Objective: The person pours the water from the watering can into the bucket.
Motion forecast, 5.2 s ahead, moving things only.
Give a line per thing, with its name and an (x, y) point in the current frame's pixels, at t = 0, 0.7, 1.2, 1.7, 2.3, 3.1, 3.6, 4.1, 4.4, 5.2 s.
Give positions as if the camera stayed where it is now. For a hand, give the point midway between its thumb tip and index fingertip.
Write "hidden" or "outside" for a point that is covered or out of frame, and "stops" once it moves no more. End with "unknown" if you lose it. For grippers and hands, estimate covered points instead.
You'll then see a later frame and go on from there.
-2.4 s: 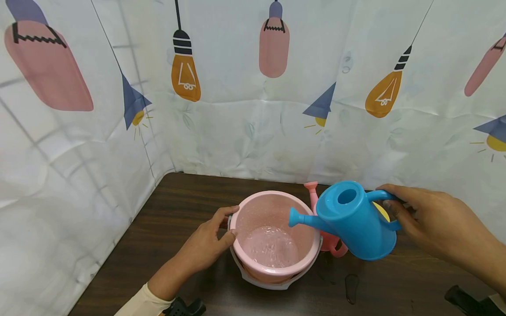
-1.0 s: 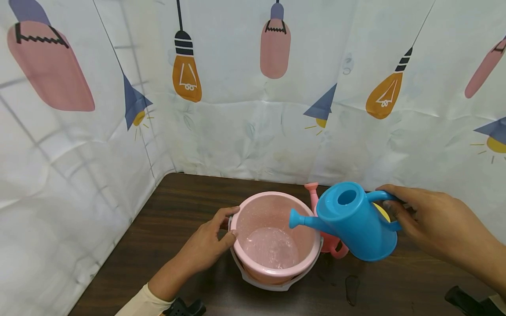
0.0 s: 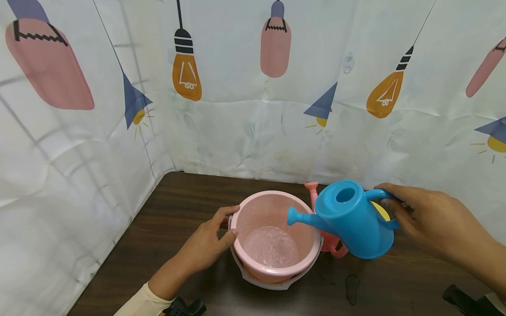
blue watering can: (354, 219) (347, 217) (343, 217) (341, 217) (338, 216) stops
right hand: (377, 200) (369, 198) (364, 198) (361, 197) (354, 194) (350, 191) stops

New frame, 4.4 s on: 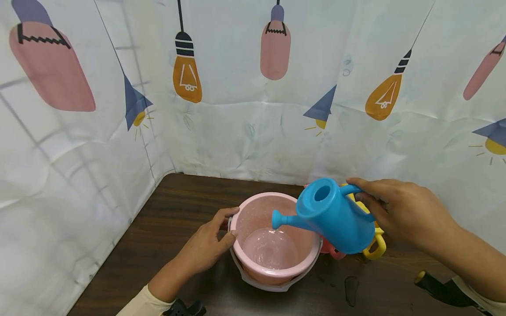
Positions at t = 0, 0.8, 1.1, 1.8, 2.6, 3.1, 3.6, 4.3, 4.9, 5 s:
blue watering can: (335, 217) (335, 217) (335, 217) (335, 217) (331, 215) (329, 215) (328, 215) (324, 214) (319, 213) (318, 213)
right hand: (350, 193) (350, 193) (350, 193) (349, 193) (343, 193) (341, 191) (338, 189) (332, 186) (322, 185) (321, 184)

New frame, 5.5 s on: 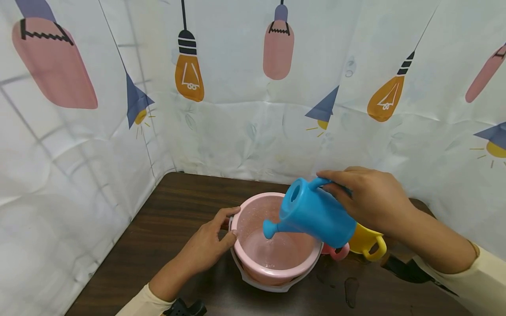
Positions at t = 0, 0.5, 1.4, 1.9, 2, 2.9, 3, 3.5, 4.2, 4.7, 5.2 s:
blue watering can: (317, 213) (314, 214) (311, 215) (311, 215) (311, 215) (316, 216) (319, 216) (333, 218) (346, 225) (357, 224) (378, 225)
right hand: (315, 185) (307, 185) (302, 185) (301, 186) (301, 187) (311, 188) (316, 188) (353, 197) (381, 215) (392, 220) (418, 228)

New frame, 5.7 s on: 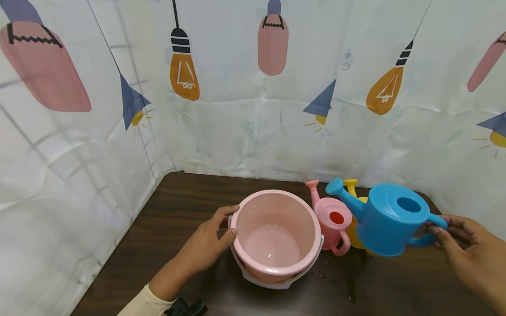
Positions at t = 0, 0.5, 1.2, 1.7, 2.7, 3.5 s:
blue watering can: (391, 220) (404, 221) (425, 223) (430, 223) (414, 229) (407, 234)
right hand: (437, 224) (450, 230) (473, 232) (478, 235) (445, 253) (434, 258)

